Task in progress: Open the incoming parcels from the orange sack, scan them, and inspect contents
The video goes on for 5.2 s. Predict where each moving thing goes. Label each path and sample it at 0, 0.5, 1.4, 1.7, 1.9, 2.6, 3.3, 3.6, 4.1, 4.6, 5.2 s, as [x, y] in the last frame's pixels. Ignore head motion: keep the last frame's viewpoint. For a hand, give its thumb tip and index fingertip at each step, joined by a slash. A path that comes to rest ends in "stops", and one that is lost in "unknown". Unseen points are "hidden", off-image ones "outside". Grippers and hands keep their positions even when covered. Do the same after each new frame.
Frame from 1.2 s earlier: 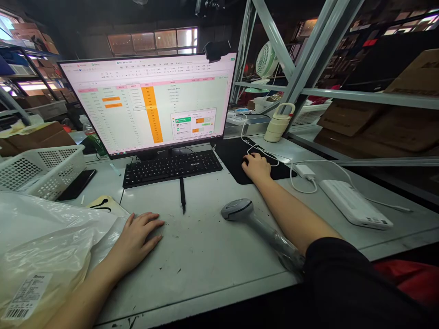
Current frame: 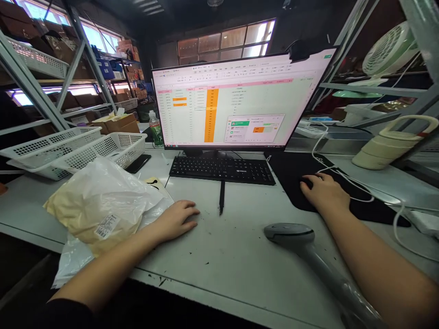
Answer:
left hand: [194, 223]/[199, 213] [209, 194]/[208, 189] [198, 181]/[190, 172] [197, 179]/[189, 168] [196, 179]/[189, 169] [195, 179]/[189, 169] [192, 176]/[186, 166] [192, 176]/[185, 164] [201, 183]/[192, 170] [198, 180]/[191, 167] [198, 180]/[191, 168]
right hand: [301, 181]/[302, 178] [301, 180]/[303, 178] [300, 181]/[302, 179] [301, 182]/[304, 180] [302, 183]/[304, 180] [301, 183]/[304, 181] [304, 184]/[307, 178] [308, 186]/[311, 179] [306, 185]/[311, 179] [310, 186]/[313, 179] [310, 186]/[314, 177]

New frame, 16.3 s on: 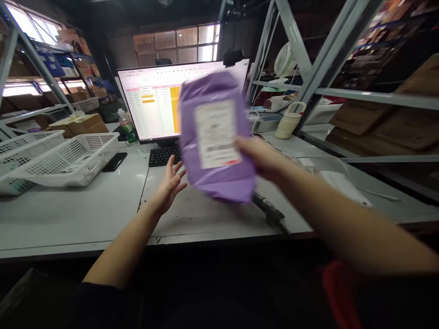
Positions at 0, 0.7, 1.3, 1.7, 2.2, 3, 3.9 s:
black computer mouse: hidden [256, 151] [251, 153] [250, 154] [255, 152] [248, 155] [248, 155]
gray barcode scanner: [258, 200] [258, 200] [258, 200] [258, 200] [258, 200] [198, 177] [205, 201]
purple mailer parcel: [217, 137] [128, 174] [124, 179] [130, 177] [133, 166] [135, 163] [123, 163]
left hand: [175, 173]/[176, 157] [116, 188]/[122, 178] [117, 191]/[127, 181] [118, 188]/[124, 179] [128, 180]/[115, 169] [137, 183]/[109, 168] [130, 184]/[106, 170]
right hand: [214, 143]/[204, 149] [251, 152]/[254, 150] [249, 153]/[252, 150] [248, 153]/[251, 151] [246, 149]/[253, 142] [182, 190]/[181, 181] [214, 167]/[212, 165]

